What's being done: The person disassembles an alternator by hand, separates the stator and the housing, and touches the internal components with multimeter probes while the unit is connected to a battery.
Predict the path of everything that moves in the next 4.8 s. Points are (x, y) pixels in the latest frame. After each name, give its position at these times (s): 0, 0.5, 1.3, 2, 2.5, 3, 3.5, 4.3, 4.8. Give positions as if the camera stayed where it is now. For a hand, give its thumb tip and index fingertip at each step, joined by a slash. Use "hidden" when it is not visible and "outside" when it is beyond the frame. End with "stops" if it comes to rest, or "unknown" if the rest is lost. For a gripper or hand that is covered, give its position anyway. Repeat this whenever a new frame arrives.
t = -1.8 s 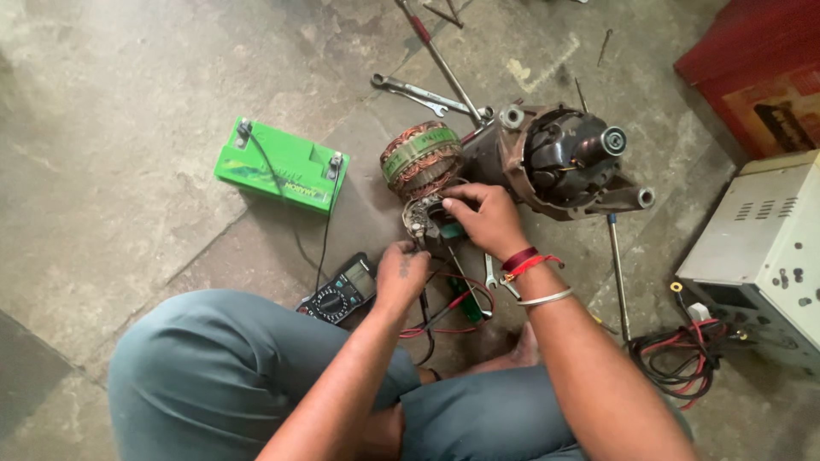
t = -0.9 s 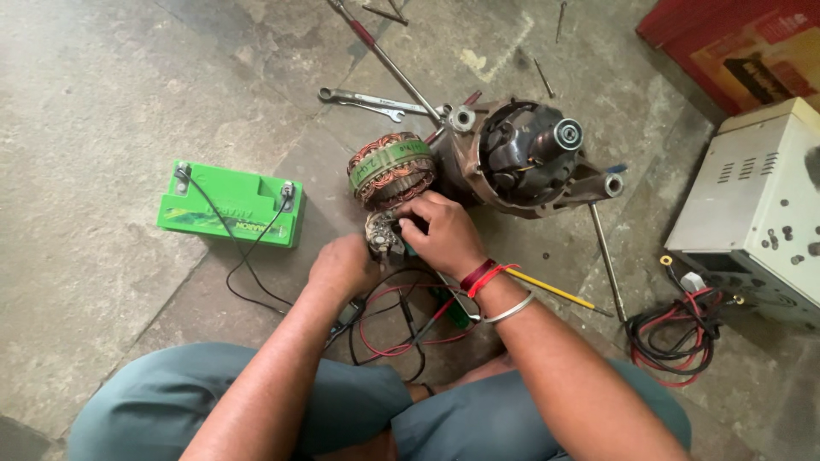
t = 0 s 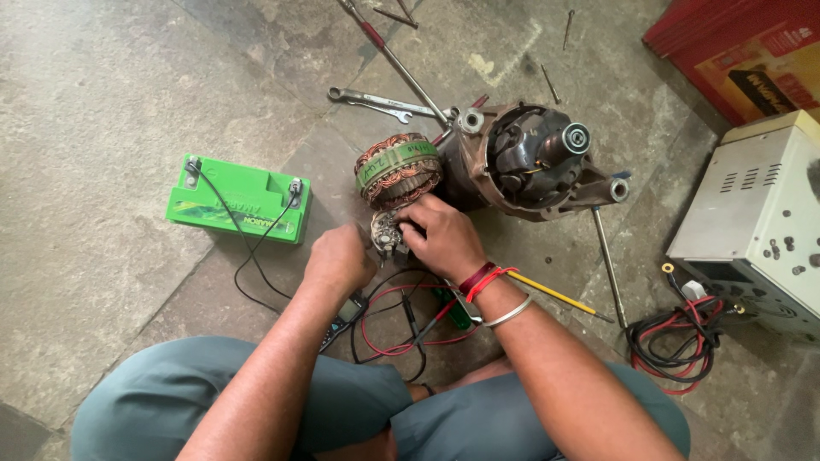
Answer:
left hand: (365, 260)/(363, 249) (365, 256)/(361, 250) (368, 254)/(362, 248) (367, 251)/(362, 246) (372, 254)/(368, 245) (377, 250)/(373, 243) (377, 248)/(374, 241) (380, 242)/(379, 239) (381, 253)/(379, 245)
right hand: (403, 226)/(401, 218) (401, 227)/(399, 219) (414, 216)/(409, 203) (409, 223)/(401, 210) (426, 211)/(426, 200) (422, 212)/(419, 202) (422, 214)/(420, 204) (434, 211)/(437, 205) (433, 212)/(432, 204)

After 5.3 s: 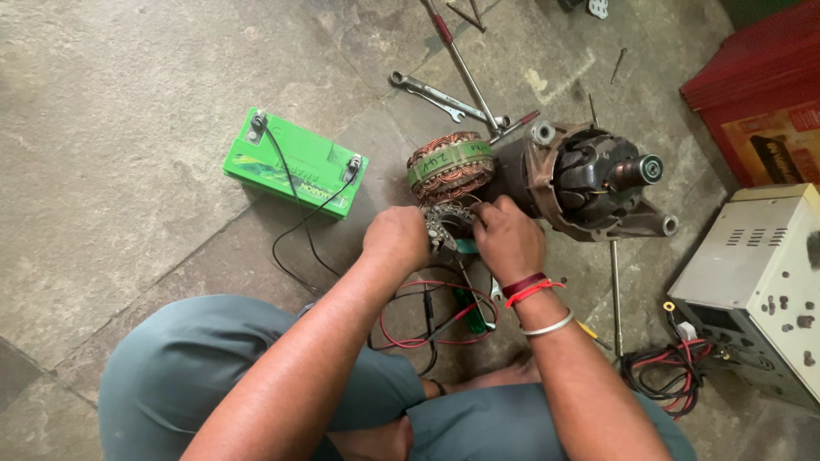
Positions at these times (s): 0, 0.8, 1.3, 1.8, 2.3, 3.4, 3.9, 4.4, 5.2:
copper-wound stator with rectifier plate: (451, 184) (450, 184) (449, 184) (450, 184) (450, 185) (493, 205) (493, 205) (493, 205) (495, 195)
thin black battery leads: (277, 247) (277, 246) (274, 247) (273, 246) (275, 247) (288, 178) (203, 217) (197, 198) (197, 198)
left hand: (419, 241)/(415, 236) (415, 242)/(414, 237) (414, 243)/(413, 236) (415, 242)/(413, 235) (415, 239)/(414, 236) (426, 218)/(430, 218) outside (8, 177)/outside (455, 197)/(459, 133)
right hand: (476, 216)/(474, 210) (476, 217)/(475, 212) (473, 219)/(471, 212) (475, 218)/(475, 212) (477, 213)/(480, 206) (482, 190)/(477, 185) (526, 194)/(510, 181) (725, 215)/(704, 194) (499, 273)/(494, 264)

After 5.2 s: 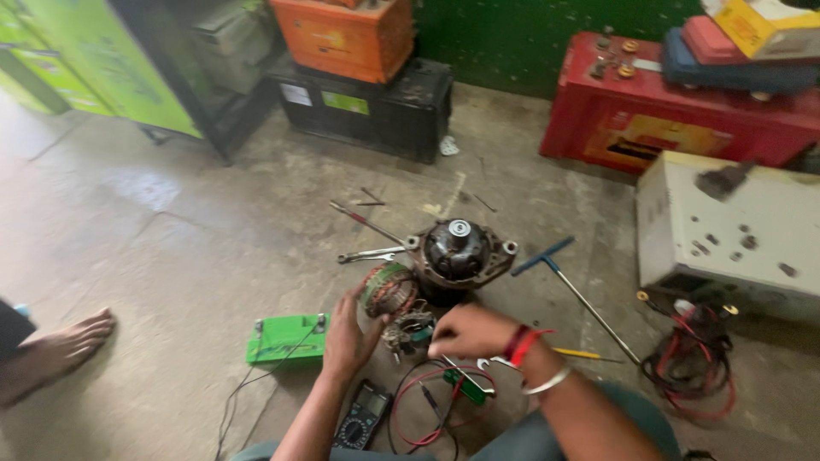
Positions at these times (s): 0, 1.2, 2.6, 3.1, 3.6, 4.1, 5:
copper-wound stator with rectifier plate: (396, 303) (338, 317) (314, 346) (367, 330) (463, 269) (390, 357) (320, 328)
left hand: (386, 319)/(360, 282) (305, 332)/(312, 325) (297, 342)/(313, 330) (342, 325)/(366, 315) (419, 313)/(416, 295) (322, 343)/(370, 323) (272, 358)/(285, 326)
right hand: (433, 351)/(438, 346) (483, 330)/(490, 338) (449, 285)/(446, 283) (486, 233)/(477, 207) (484, 229)/(439, 215) (415, 279)/(383, 283) (384, 344)/(387, 259)

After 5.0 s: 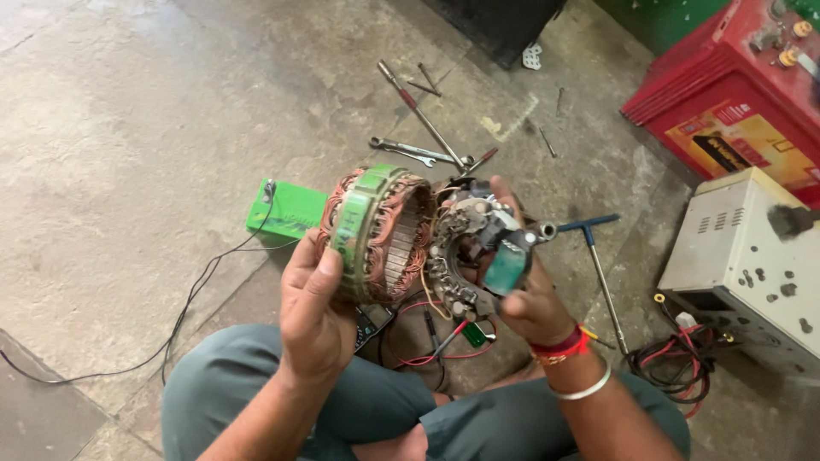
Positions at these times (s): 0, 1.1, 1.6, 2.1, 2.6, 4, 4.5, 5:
copper-wound stator with rectifier plate: (416, 243) (416, 245) (419, 250) (415, 255) (402, 253) (363, 227) (424, 292) (563, 381)
left hand: (329, 255)/(348, 217) (377, 265)/(381, 235) (380, 276)/(392, 261) (380, 269)/(390, 270) (344, 242)/(373, 223) (299, 231)/(335, 199) (381, 283)/(418, 252) (476, 374)/(513, 328)
right hand: (510, 301)/(493, 180) (459, 282)/(454, 225) (442, 290)/(451, 225) (434, 298)/(442, 238) (459, 272)/(447, 230) (724, 206)/(721, 199) (582, 334)/(523, 289) (636, 387)/(600, 351)

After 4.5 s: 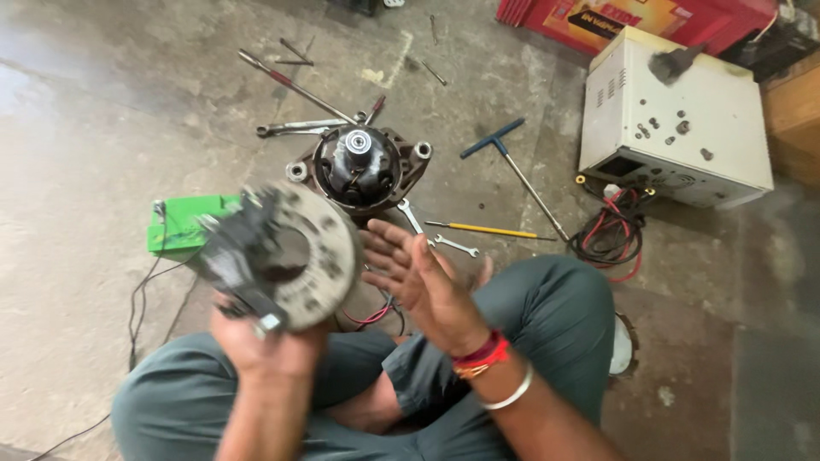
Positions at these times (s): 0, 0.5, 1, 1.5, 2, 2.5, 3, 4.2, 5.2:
copper-wound stator with rectifier plate: (279, 259) (422, 290) (409, 299) (408, 301) (355, 323) (299, 319) (346, 321) (402, 345) (377, 358)
round alternator end cover with white liner: hidden (633, 347) (633, 347) (633, 347) (633, 347) (633, 347) (605, 341) outside (542, 349)
left hand: (227, 266)/(256, 224) (317, 314)/(361, 259) (330, 335)/(372, 270) (323, 331)/(359, 267) (303, 334)/(331, 274) (285, 311)/(322, 264) (331, 309)/(363, 274) (321, 331)/(383, 258) (271, 375)/(326, 274)
right hand: (419, 241)/(372, 221) (499, 270)/(449, 250) (468, 256)/(429, 244) (477, 282)/(445, 262) (448, 315)/(410, 274) (679, 341)/(699, 347) (601, 357)/(588, 351) outside/(541, 432) (589, 379)/(564, 330)

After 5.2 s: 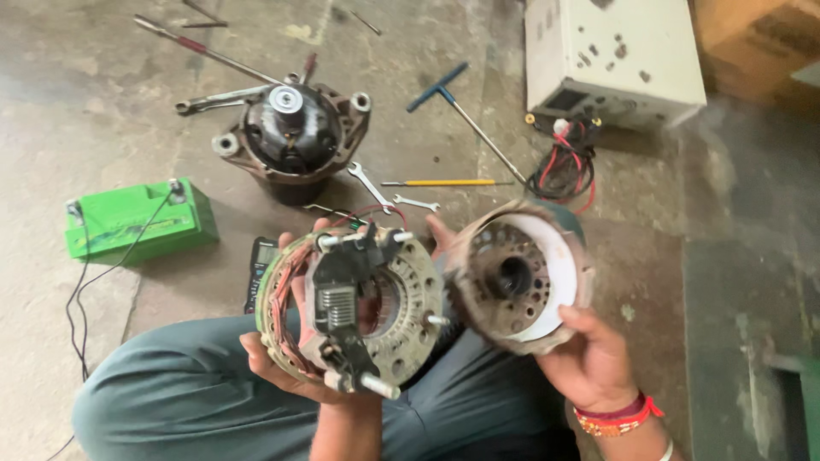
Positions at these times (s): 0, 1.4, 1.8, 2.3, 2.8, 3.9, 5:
copper-wound stator with rectifier plate: (352, 311) (333, 293) (318, 298) (305, 287) (325, 302) (333, 290) (305, 278)
round alternator end cover with white liner: (516, 277) (509, 252) (454, 260) (395, 187) (422, 159) (379, 172) (397, 164)
left hand: (239, 338)/(289, 233) (239, 327)/(263, 259) (221, 334)/(260, 256) (225, 329)/(263, 256) (235, 333)/(281, 260) (234, 320)/(288, 248) (211, 334)/(256, 249)
right hand: (567, 309)/(540, 267) (506, 262)/(474, 217) (504, 237)/(486, 203) (511, 195)/(513, 114) (548, 166)/(490, 122) (536, 172)/(486, 124) (543, 155)/(486, 113)

